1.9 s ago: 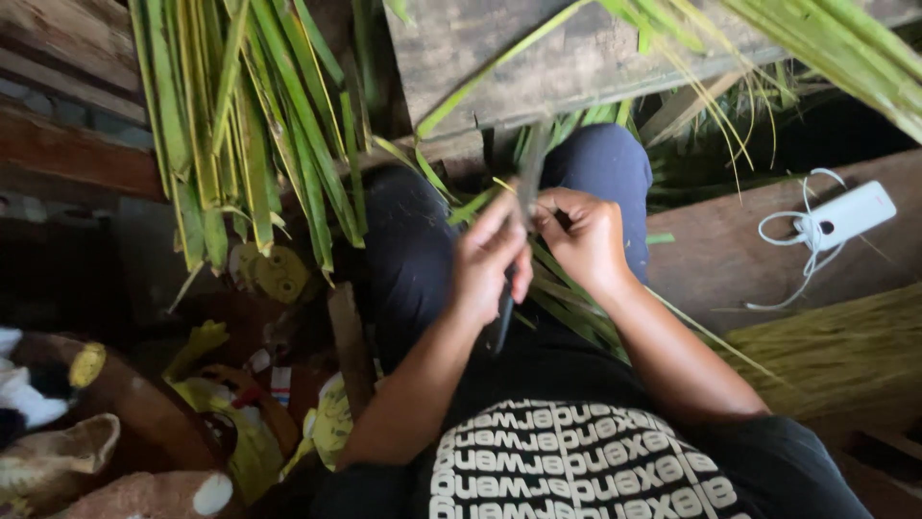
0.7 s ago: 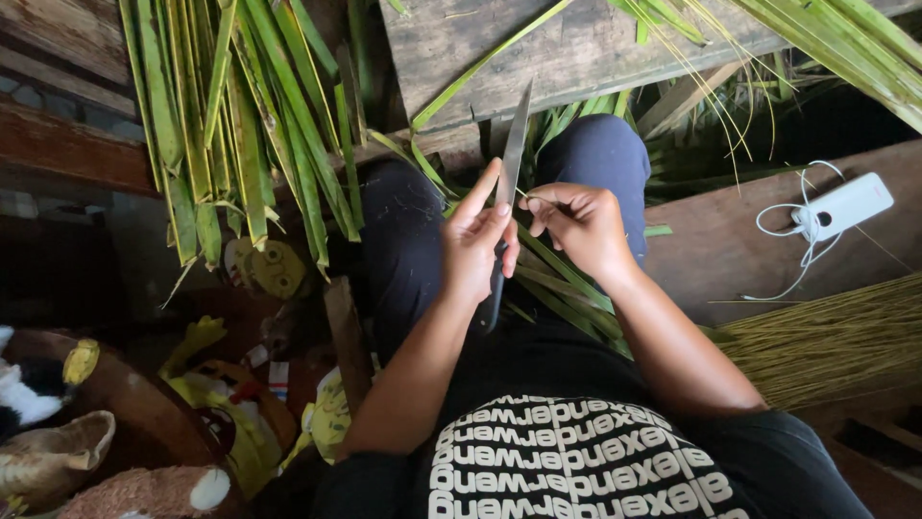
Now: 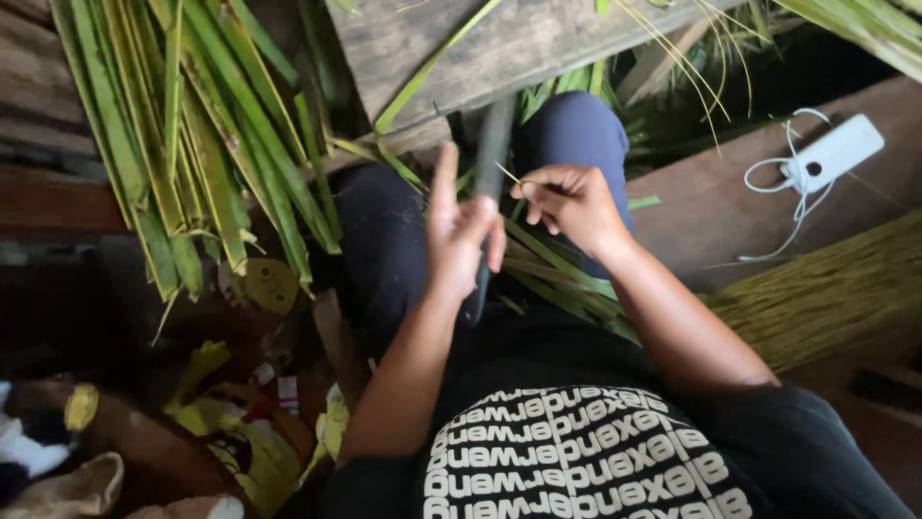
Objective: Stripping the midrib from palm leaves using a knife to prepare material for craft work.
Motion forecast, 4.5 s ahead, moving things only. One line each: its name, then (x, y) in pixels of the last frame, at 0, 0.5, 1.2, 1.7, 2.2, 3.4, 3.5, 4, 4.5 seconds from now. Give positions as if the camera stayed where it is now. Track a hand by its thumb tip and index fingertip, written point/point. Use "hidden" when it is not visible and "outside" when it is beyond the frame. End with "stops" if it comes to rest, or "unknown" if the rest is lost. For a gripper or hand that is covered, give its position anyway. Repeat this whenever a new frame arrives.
black-handled knife: (487, 205) (480, 214) (537, 221) (608, 263) (610, 272) (641, 288) (645, 294) (643, 304) (604, 281)
thin palm midrib: (634, 267) (680, 292) (715, 263) (802, 286) (842, 269) (826, 294) (819, 312) (804, 322) hidden
left hand: (488, 203)/(443, 150) (480, 200)/(467, 159) (544, 251)/(540, 214) (612, 286)/(619, 260) (614, 298)/(621, 265) (654, 307)/(647, 289) (654, 313)/(648, 296) (658, 324)/(648, 306) (619, 295)/(614, 278)
right hand: (531, 192)/(517, 191) (539, 255)/(530, 231) (578, 252)/(575, 254) (672, 302)/(655, 291) (685, 300)/(693, 296) (696, 304)/(698, 311) (692, 310)/(696, 321) (681, 316)/(686, 334) (645, 321)/(645, 329)

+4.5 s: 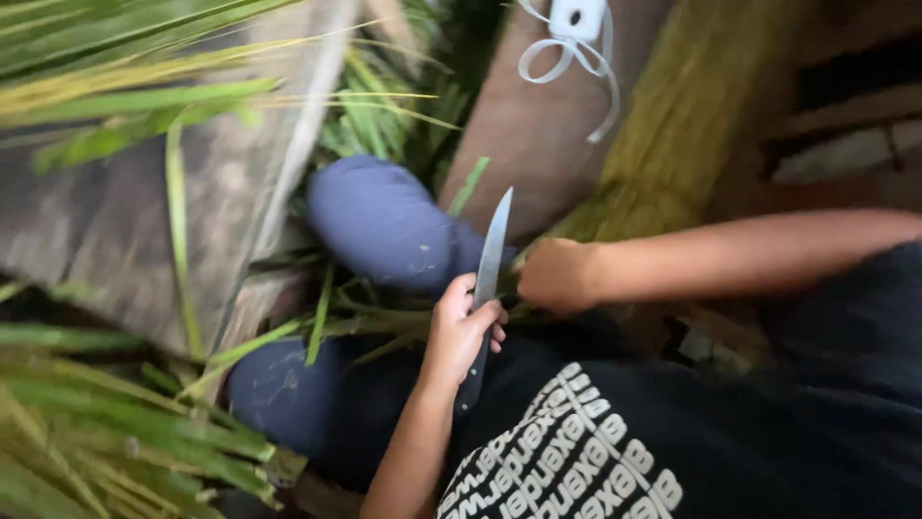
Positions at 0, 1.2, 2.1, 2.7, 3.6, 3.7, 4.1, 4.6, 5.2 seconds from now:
black-handled knife: (483, 298) (179, 461) (139, 508) (124, 465) (191, 409) (185, 414) (190, 414) (196, 414) (172, 431)
green palm leaf: hidden (33, 449) outside outside (33, 442) (31, 445) (62, 447) (105, 451) outside
left hand: (500, 303)/(492, 284) (166, 455)/(165, 444) (130, 512)/(123, 492) (122, 467)/(124, 448) (188, 416)/(188, 392) (185, 421)/(187, 396) (184, 423)/(191, 398) (192, 422)/(197, 395) (171, 442)/(171, 415)
right hand: (546, 290)/(554, 294) (176, 463)/(158, 463) (156, 445)/(133, 406) (213, 403)/(209, 388) (304, 326)/(263, 317) (305, 319)/(263, 312) (315, 329)/(294, 320) (344, 346)/(326, 347) (319, 389)/(316, 399)

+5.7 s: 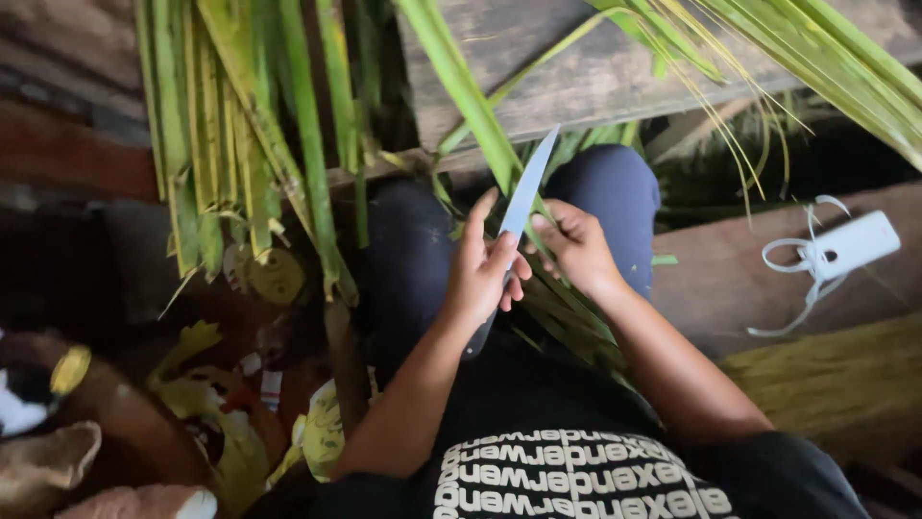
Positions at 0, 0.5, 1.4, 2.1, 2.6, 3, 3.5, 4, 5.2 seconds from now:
black-handled knife: (510, 241) (523, 222) (527, 244) (523, 245) (488, 216) (516, 231) (506, 215) (507, 210) (477, 202)
green palm leaf: (473, 108) (479, 117) (507, 150) (486, 145) (471, 158) (477, 145) (471, 141) (434, 106) (423, 148)
left hand: (510, 238)/(491, 197) (521, 223)/(518, 173) (508, 257)/(522, 216) (520, 254)/(520, 211) (487, 222)/(475, 186) (515, 242)/(506, 204) (507, 220)/(493, 181) (508, 214)/(492, 177) (477, 204)/(457, 176)
right hand: (538, 219)/(528, 220) (540, 214)/(530, 215) (555, 240)/(541, 249) (547, 247)/(543, 243) (545, 263)/(542, 263) (538, 235)/(529, 225) (558, 249)/(552, 250) (525, 203)/(516, 197) (534, 212)/(527, 216)

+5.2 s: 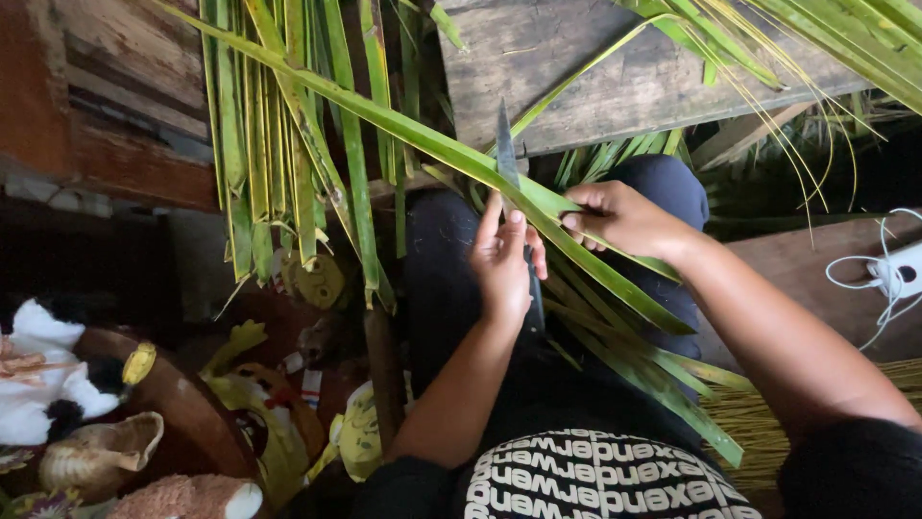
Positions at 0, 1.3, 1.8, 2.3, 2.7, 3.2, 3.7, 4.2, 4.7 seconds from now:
black-handled knife: (514, 213) (523, 223) (544, 235) (551, 242) (496, 226) (511, 219) (525, 233) (521, 230) (502, 230)
green palm leaf: (461, 159) (520, 194) (555, 216) (576, 241) (547, 235) (563, 241) (572, 256) (568, 242) (591, 244)
left hand: (514, 215)/(494, 187) (521, 220)/(501, 193) (542, 229)/(523, 201) (553, 241)/(532, 211) (493, 220)/(474, 197) (511, 219)/(494, 190) (527, 242)/(515, 202) (524, 238)/(509, 196) (507, 225)/(493, 188)
right hand: (573, 223)/(566, 227) (595, 236)/(582, 236) (589, 238)/(579, 237) (578, 239)/(565, 237) (567, 241)/(559, 240) (542, 218)/(534, 215) (534, 214)/(538, 220) (530, 209)/(530, 207) (560, 166)/(551, 177)

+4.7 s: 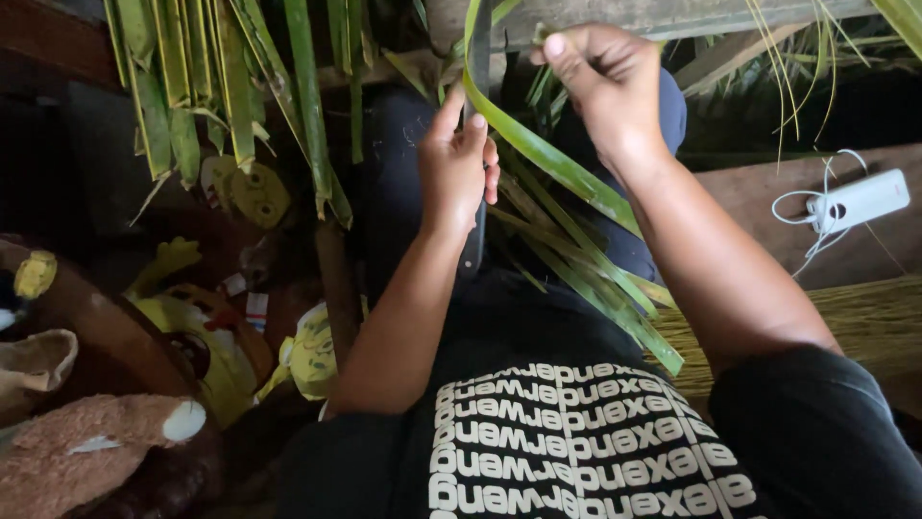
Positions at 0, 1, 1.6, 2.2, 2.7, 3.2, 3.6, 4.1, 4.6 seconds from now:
black-handled knife: (475, 130) (487, 172) (512, 161) (526, 170) (534, 164) (563, 183) (554, 176) (537, 174) (540, 171)
green palm leaf: (576, 144) (621, 158) (658, 175) (564, 140) (520, 111) (485, 74) (477, 84) (557, 121) (549, 132)
left hand: (481, 123)/(467, 78) (496, 185)/(466, 142) (517, 150)/(492, 85) (527, 159)/(526, 116) (536, 161)/(532, 119) (564, 185)/(564, 128) (554, 181)/(551, 122) (532, 162)/(540, 121) (545, 163)/(546, 109)
right hand: (550, 43)/(539, 59) (522, 72)/(505, 73) (568, 126)/(554, 76) (563, 157)/(567, 171) (568, 155)/(577, 173) (582, 150)/(581, 162) (582, 151)/(569, 149) (572, 137)/(571, 131) (579, 143)/(571, 129)

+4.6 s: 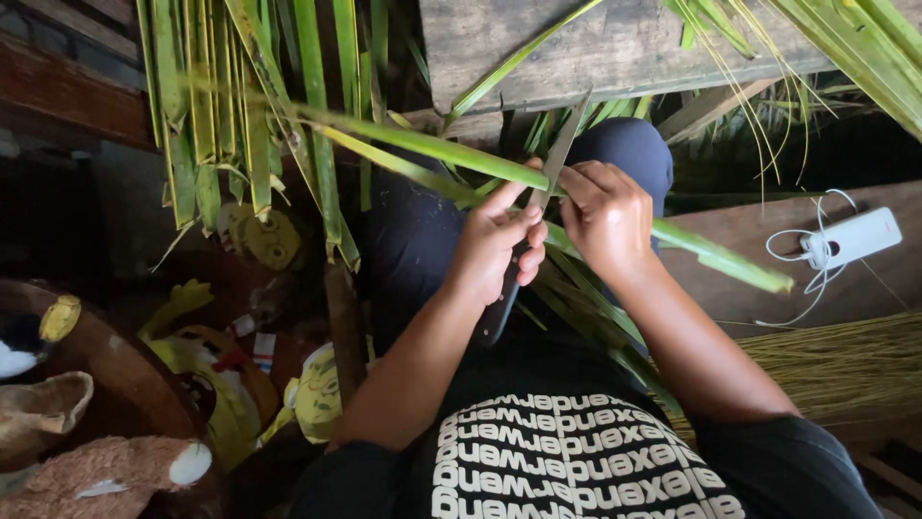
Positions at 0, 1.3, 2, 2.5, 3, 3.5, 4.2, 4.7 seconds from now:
black-handled knife: (533, 216) (489, 184) (490, 187) (494, 185) (459, 173) (492, 184) (443, 161) (479, 173)
green palm leaf: (540, 182) (516, 187) (522, 189) (512, 187) (532, 204) (529, 203) (531, 208) (536, 226)
left hand: (538, 209)/(538, 161) (491, 186)/(491, 160) (489, 181)/(485, 149) (494, 185)/(493, 156) (458, 172)/(452, 144) (493, 191)/(493, 165) (443, 165)/(441, 141) (482, 175)/(483, 157)
right hand: (568, 191)/(560, 179) (551, 210)/(544, 188) (558, 211)/(542, 208) (553, 214)/(531, 189) (563, 209)/(551, 207) (510, 207)/(502, 193) (541, 201)/(529, 199) (485, 181)/(472, 179)

